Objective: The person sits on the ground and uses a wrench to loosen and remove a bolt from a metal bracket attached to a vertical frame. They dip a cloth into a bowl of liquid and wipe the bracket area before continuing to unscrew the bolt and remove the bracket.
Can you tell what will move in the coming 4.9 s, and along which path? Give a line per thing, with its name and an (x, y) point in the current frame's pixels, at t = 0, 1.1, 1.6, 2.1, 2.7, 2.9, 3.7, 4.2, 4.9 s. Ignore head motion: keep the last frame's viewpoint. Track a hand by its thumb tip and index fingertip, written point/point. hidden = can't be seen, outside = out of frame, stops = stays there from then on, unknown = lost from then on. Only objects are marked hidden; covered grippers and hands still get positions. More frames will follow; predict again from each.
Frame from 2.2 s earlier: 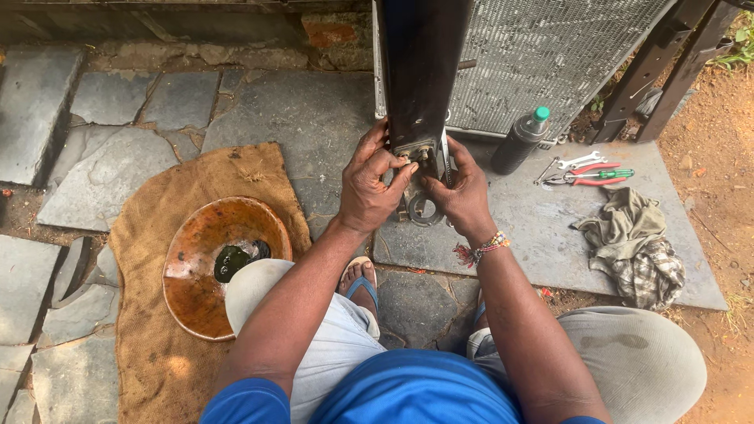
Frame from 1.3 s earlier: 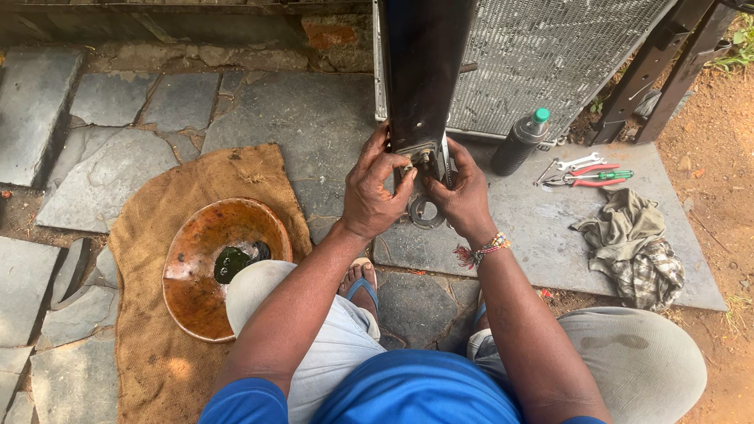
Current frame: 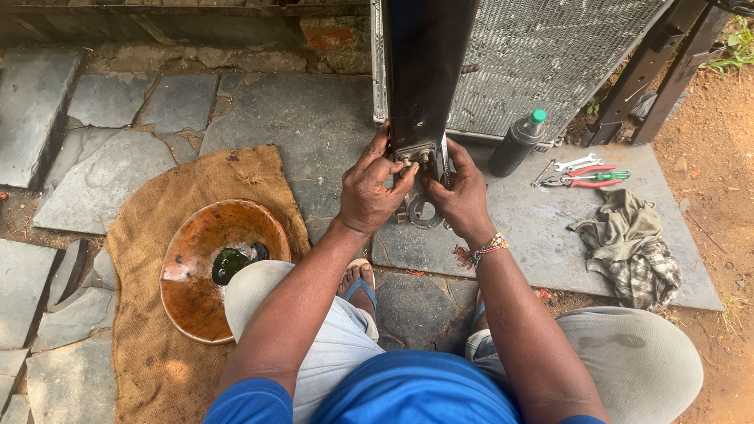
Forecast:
long silver ring wrench: (444, 160) (444, 161) (444, 161) (444, 160) (444, 160) (444, 160) (444, 160) (442, 163) (444, 180)
left hand: (414, 170)/(398, 171) (418, 170)/(399, 168) (416, 169)/(400, 167) (416, 169)/(401, 168) (415, 169)/(401, 167) (415, 169)/(401, 166) (409, 166)/(397, 158) (358, 150)/(361, 135) (418, 142)/(407, 140)
right hand: (422, 181)/(438, 138) (425, 181)/(436, 140) (425, 180)/(437, 139) (424, 181)/(436, 139) (424, 180)/(437, 139) (424, 181)/(437, 138) (424, 180)/(436, 139) (424, 181)/(434, 137) (425, 180)/(435, 162)

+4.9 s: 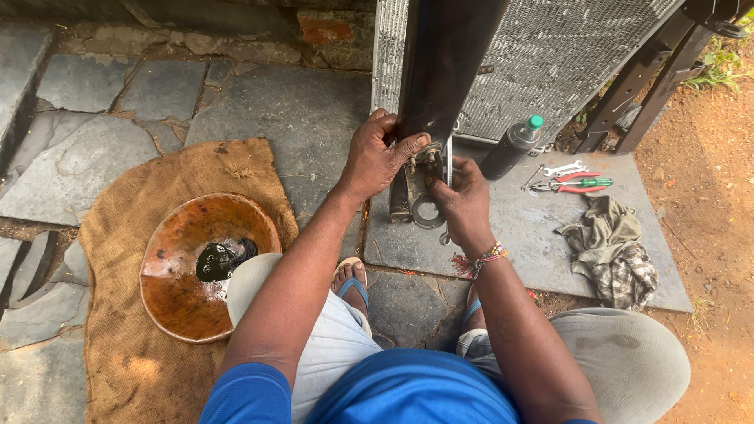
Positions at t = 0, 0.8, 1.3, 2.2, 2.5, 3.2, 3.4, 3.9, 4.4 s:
long black metal beam: (434, 90) (431, 88) (432, 88) (431, 89) (430, 91) (428, 92) (428, 93) (426, 88) (445, 69)
long silver ring wrench: (449, 180) (447, 187) (447, 187) (447, 186) (448, 187) (449, 188) (450, 189) (454, 193) (464, 186)
small nuts and washers: hidden hidden hidden hidden hidden (418, 179) (418, 180) (423, 181) (434, 173)
left hand: (429, 140)/(416, 138) (425, 142)/(417, 135) (426, 145)/(416, 136) (424, 141)/(413, 137) (424, 140)/(414, 136) (424, 139)/(414, 136) (424, 138)/(414, 134) (424, 130)/(416, 125) (438, 99)/(436, 90)

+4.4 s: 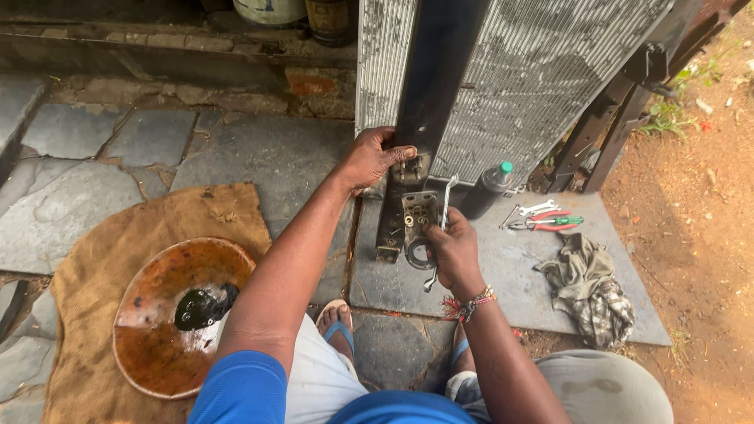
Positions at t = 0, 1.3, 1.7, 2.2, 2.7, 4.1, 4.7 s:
long black metal beam: (421, 125) (415, 76) (412, 80) (412, 81) (379, 184) stops
metal bracket with ring hole: (419, 227) (420, 220) (419, 219) (421, 220) (421, 218) (403, 227) (442, 222)
long silver ring wrench: (443, 230) (440, 224) (439, 222) (441, 222) (440, 225) (424, 223) (453, 240)
small nuts and washers: (415, 218) (417, 210) (417, 210) (418, 209) hidden hidden (414, 245)
left hand: (415, 152)/(413, 143) (413, 112)/(410, 116) (409, 114)/(408, 118) (412, 110)/(407, 119) (357, 127)/(376, 145) (396, 210)/(425, 202) (402, 215)/(425, 209)
right hand: (425, 224)/(427, 210) (426, 219)/(428, 205) (425, 218)/(427, 205) (426, 218)/(427, 205) (427, 224)/(426, 212) (402, 246)/(420, 213) (464, 218)/(447, 207)

